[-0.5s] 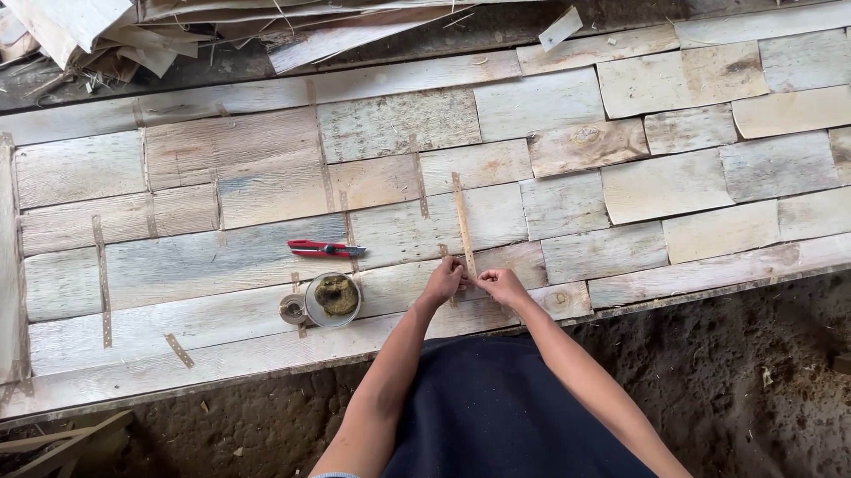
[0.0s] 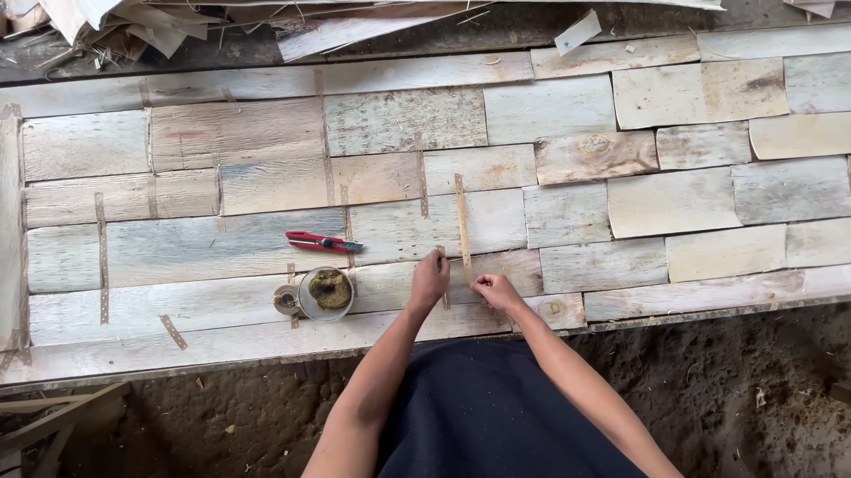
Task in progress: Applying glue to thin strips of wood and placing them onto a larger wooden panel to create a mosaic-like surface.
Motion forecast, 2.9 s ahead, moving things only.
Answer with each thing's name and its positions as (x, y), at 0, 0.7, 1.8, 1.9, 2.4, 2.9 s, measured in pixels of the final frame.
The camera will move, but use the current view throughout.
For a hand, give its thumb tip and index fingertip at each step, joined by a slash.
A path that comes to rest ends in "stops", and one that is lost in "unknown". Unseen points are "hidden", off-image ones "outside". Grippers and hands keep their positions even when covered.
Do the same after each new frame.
left hand: (444, 261)/(445, 262) (443, 198)/(457, 178) (438, 216)/(457, 191) (440, 214)/(460, 188) (443, 216)/(460, 193) (443, 223)/(460, 204)

